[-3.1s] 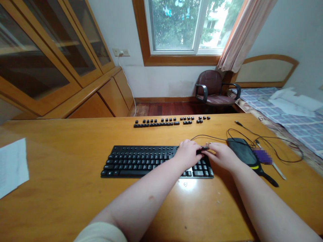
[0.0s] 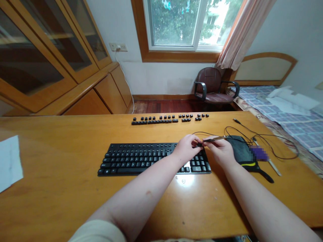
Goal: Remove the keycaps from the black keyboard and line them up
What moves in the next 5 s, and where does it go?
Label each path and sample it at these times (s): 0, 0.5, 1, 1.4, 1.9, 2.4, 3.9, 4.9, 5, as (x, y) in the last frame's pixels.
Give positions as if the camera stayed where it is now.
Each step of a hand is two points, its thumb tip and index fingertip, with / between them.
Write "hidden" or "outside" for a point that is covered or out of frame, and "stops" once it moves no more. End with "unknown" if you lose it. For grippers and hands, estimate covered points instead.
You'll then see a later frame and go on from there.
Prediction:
black-handled keycap puller: (210, 141) (212, 136) (213, 137) (213, 138) (212, 140) (217, 140) (209, 115) (217, 128) (215, 134)
small black keycap: (199, 145) (199, 142) (200, 143) (201, 143) (202, 143) (201, 145) (203, 119) stops
left hand: (201, 149)/(201, 144) (200, 146)/(201, 138) (202, 144)/(203, 141) (203, 146)/(202, 140) (203, 146)/(205, 140) (195, 134)/(197, 134) (193, 138)/(197, 138) (203, 151)/(203, 146) (205, 153)/(203, 146)
right hand: (204, 143)/(203, 142) (206, 138)/(206, 139) (207, 137)/(205, 139) (207, 140)/(205, 142) (207, 143)/(204, 142) (211, 143)/(210, 144) (204, 120)/(205, 119) (213, 131)/(212, 129) (213, 138)/(213, 136)

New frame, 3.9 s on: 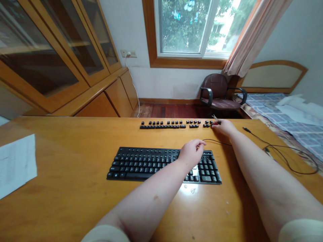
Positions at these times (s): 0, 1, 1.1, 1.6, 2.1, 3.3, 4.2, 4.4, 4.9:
black-handled keycap puller: (218, 122) (229, 137) (227, 143) (218, 149) (219, 153) (219, 153) (228, 149) stops
left hand: (203, 146)/(206, 145) (214, 160)/(213, 155) (215, 162)/(213, 155) (215, 161)/(212, 155) (214, 160)/(213, 156) (215, 161)/(214, 156) (216, 156)/(215, 151) stops
right hand: (213, 127)/(213, 125) (225, 139)/(224, 137) (224, 147)/(225, 144) (216, 152)/(216, 151) (217, 155)/(214, 155) (217, 155)/(214, 155) (221, 151)/(219, 151) stops

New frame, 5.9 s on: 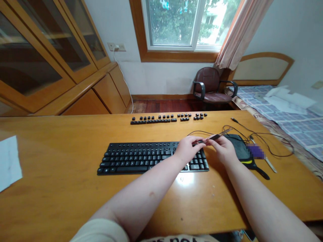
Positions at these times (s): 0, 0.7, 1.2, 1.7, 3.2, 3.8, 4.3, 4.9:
black keyboard: (153, 157) (153, 157) (153, 157) (153, 157) (153, 157) (153, 157) (153, 157) (167, 158)
black-handled keycap puller: (215, 137) (219, 141) (216, 144) (214, 144) (208, 114) (211, 113) (225, 141) (225, 156)
small black keycap: (198, 143) (198, 137) (204, 144) (203, 143) (205, 117) stops
left hand: (204, 145)/(205, 140) (198, 138)/(194, 136) (204, 144)/(202, 139) (202, 144)/(201, 135) (196, 137)/(199, 135) (196, 138)/(199, 136) (160, 135)/(161, 131) (121, 150)/(122, 144)
right hand: (209, 141)/(207, 141) (211, 144)/(211, 145) (204, 146)/(204, 140) (203, 146)/(203, 141) (204, 119)/(207, 117) (206, 116)/(209, 115) (215, 142)/(217, 143) (213, 154)/(214, 150)

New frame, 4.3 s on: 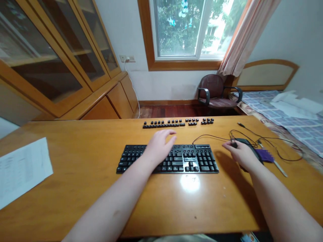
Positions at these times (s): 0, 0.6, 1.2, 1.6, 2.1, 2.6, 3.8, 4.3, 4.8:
black keyboard: (168, 159) (179, 158) (192, 156) (199, 156) stops
black-handled keycap puller: (233, 144) (234, 158) (226, 138) (157, 142) (155, 145) (153, 150) (159, 145) (162, 140) (163, 137)
left hand: (174, 137)/(174, 134) (137, 151)/(136, 146) (154, 156)/(156, 150) (154, 162)/(155, 145) (155, 162)/(155, 149) (154, 163)/(155, 152) (156, 157)/(156, 154) (156, 152)/(157, 147) (158, 153)/(156, 146)
right hand: (223, 144)/(225, 146) (223, 156)/(223, 153) (224, 141)/(218, 139) (156, 146)/(155, 144) (154, 149)/(153, 149) (153, 155)/(151, 155) (157, 148)/(156, 149) (159, 142)/(160, 142) (159, 140)/(162, 140)

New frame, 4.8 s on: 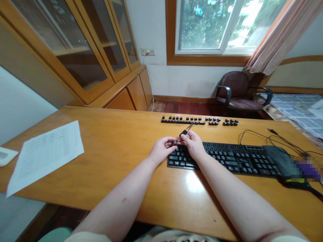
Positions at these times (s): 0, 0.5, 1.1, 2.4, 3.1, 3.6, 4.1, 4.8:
black-handled keycap puller: (184, 133) (187, 132) (230, 144) (224, 151) (222, 151) stops
wider black keycap: (175, 143) (174, 144) (158, 119) (162, 124) stops
left hand: (177, 148)/(175, 141) (177, 148)/(176, 140) (159, 123)/(157, 119) (162, 126)/(162, 122) (161, 124)/(162, 122) (162, 126)/(162, 125) stops
right hand: (181, 135)/(182, 135) (185, 133)/(185, 133) (224, 145)/(223, 144) (219, 152)/(219, 150) (217, 152)/(217, 150) stops

